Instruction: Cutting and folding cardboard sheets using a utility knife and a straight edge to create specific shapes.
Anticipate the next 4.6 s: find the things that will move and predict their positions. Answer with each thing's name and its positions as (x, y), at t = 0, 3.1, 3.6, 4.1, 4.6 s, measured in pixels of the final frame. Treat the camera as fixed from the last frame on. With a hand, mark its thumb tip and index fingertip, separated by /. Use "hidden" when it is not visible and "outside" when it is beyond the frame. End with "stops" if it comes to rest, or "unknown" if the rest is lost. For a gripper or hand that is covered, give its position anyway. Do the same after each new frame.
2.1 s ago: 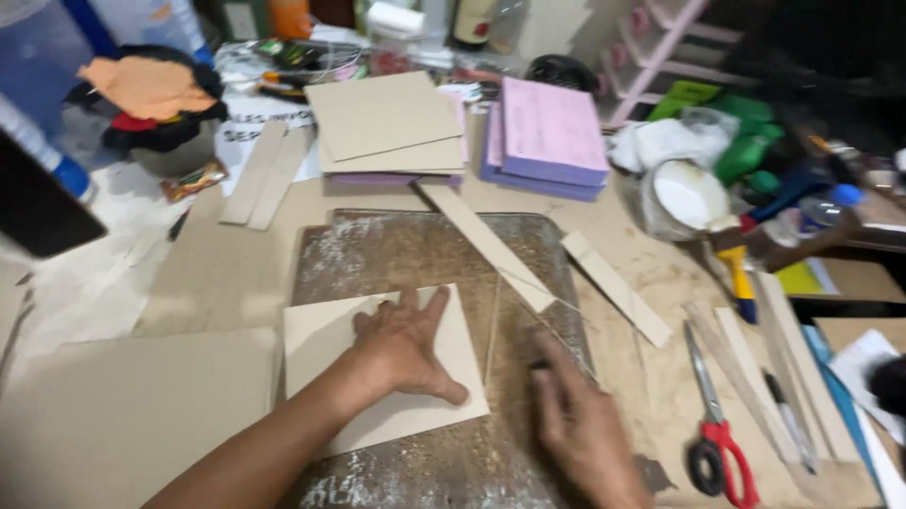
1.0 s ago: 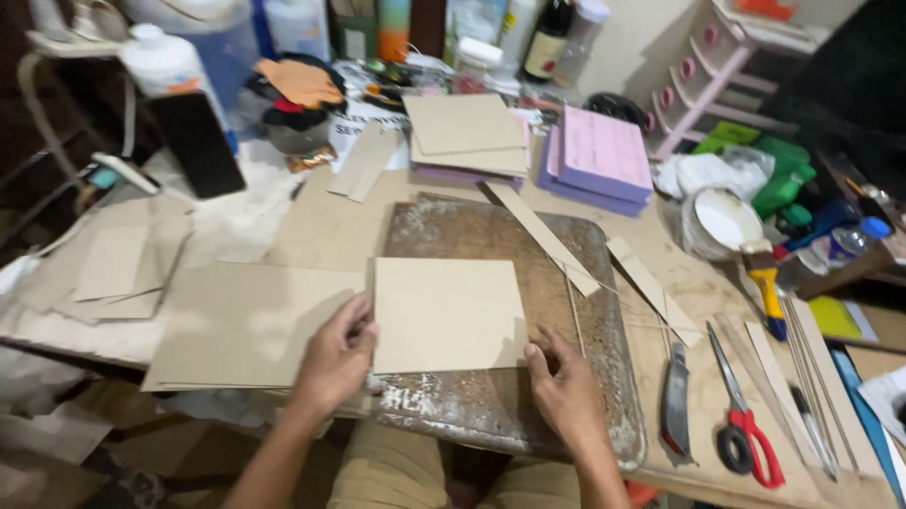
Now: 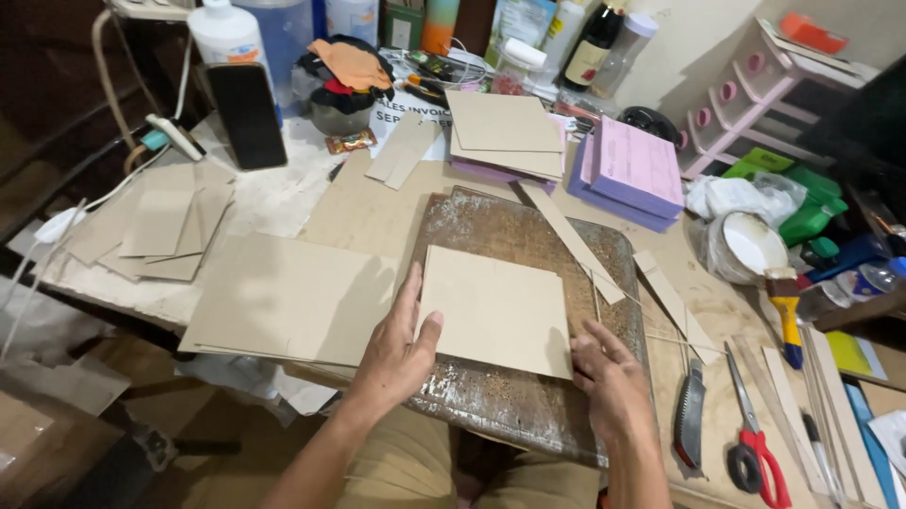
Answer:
trimmed cardboard sheet: (494, 311) hidden (482, 312) (456, 229) (306, 241)
beige cardboard sheet: (488, 307) (266, 307) (129, 330) stops
beige cardboard sheet: (292, 300) hidden (479, 301) (455, 221) (315, 237)
left hand: (440, 317)/(417, 263) (259, 278)/(225, 270) (389, 314)/(408, 296) (358, 311)/(343, 276) (261, 251)/(237, 226)

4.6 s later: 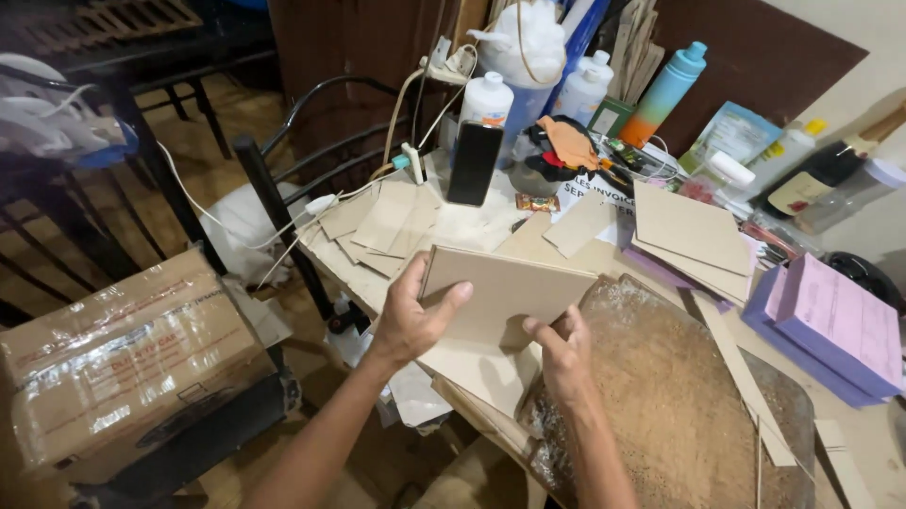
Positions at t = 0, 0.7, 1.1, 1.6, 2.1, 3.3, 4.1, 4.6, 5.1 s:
trimmed cardboard sheet: (503, 297) (518, 295) (499, 303) (514, 285) (532, 308) (592, 418) (634, 407) stops
beige cardboard sheet: (503, 293) (518, 291) (499, 299) (514, 282) (532, 308) (592, 418) (634, 407) stops
left hand: (472, 296)/(458, 268) (483, 291)/(476, 262) (469, 302)/(467, 271) (478, 296)/(470, 270) (511, 310)/(476, 249) (579, 391)/(591, 370) (636, 379)/(645, 361) (643, 382)/(649, 358) (647, 404)/(686, 398)
right hand: (522, 325)/(535, 298) (534, 312)/(538, 306) (518, 322)/(540, 344) (526, 321)/(526, 314) (546, 320)/(558, 321) (582, 473)/(579, 458) (628, 501)/(590, 449) (612, 460)/(633, 437) (634, 474)/(641, 449)

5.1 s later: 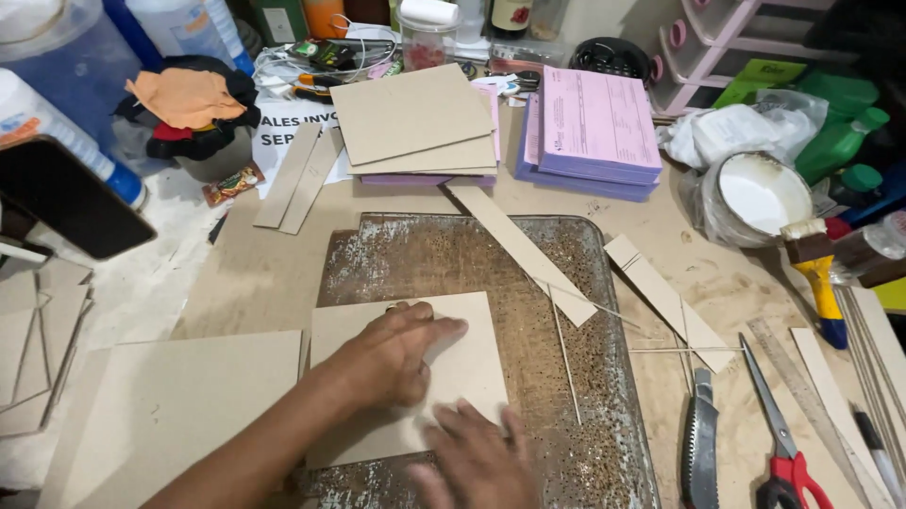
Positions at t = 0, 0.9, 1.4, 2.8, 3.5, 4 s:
utility knife: (701, 441) (550, 393) (503, 339) (508, 377) (527, 489) hidden
left hand: (408, 374)/(463, 324) (482, 432)/(469, 303) (477, 429)/(468, 302) (482, 434)/(467, 300) (490, 432)/(470, 304) (491, 428)/(472, 298)
right hand: (423, 463)/(432, 419) (546, 420)/(565, 366) (503, 359)/(510, 317) (508, 407)/(512, 356) outside/(525, 504) unknown

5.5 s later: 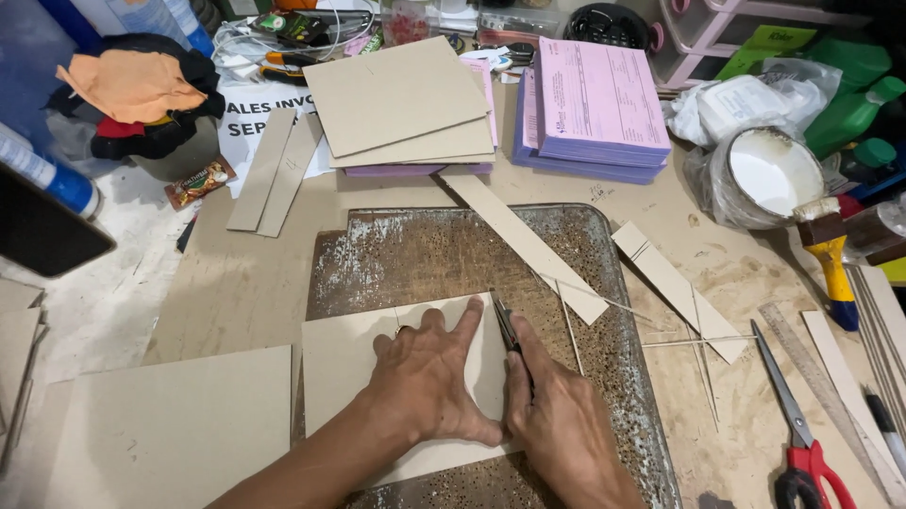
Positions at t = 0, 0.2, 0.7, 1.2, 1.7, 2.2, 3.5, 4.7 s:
utility knife: (507, 332) (505, 332) (535, 446) (563, 502) (514, 331) (507, 333) (572, 439) (501, 341)
right hand: (514, 360)/(521, 314) (513, 353)/(518, 310) (539, 508)/(550, 444) outside/(578, 480) (529, 367)/(532, 319) (516, 362)/(518, 319) (586, 482)/(585, 432) (512, 357)/(509, 315)

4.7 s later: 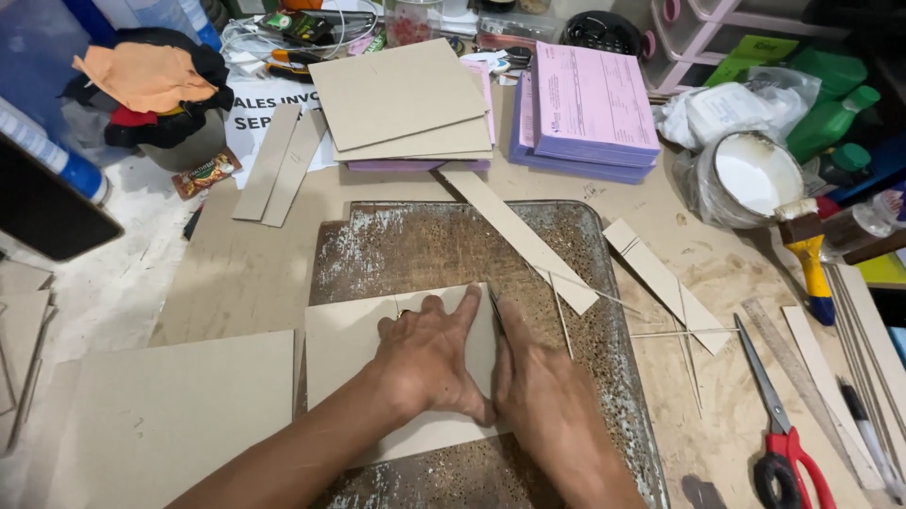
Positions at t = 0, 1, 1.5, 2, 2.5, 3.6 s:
utility knife: (498, 322) (746, 410) (733, 455) stops
trimmed cardboard sheet: (405, 373) (407, 371) (412, 370) (391, 392) (409, 437) (471, 384)
beige cardboard sheet: (405, 373) (407, 371) (412, 370) (382, 383) (384, 390) (353, 354)
left hand: (496, 431)/(475, 282) (496, 423)/(475, 285) (300, 388)/(286, 344) (293, 413)/(270, 359) (300, 466)/(304, 412) (275, 387)/(294, 347)
right hand: (509, 338)/(506, 300) (746, 432)/(768, 401) (576, 429)/(566, 393) (504, 431)/(506, 377) (502, 439)/(519, 380) (559, 400)/(544, 375)

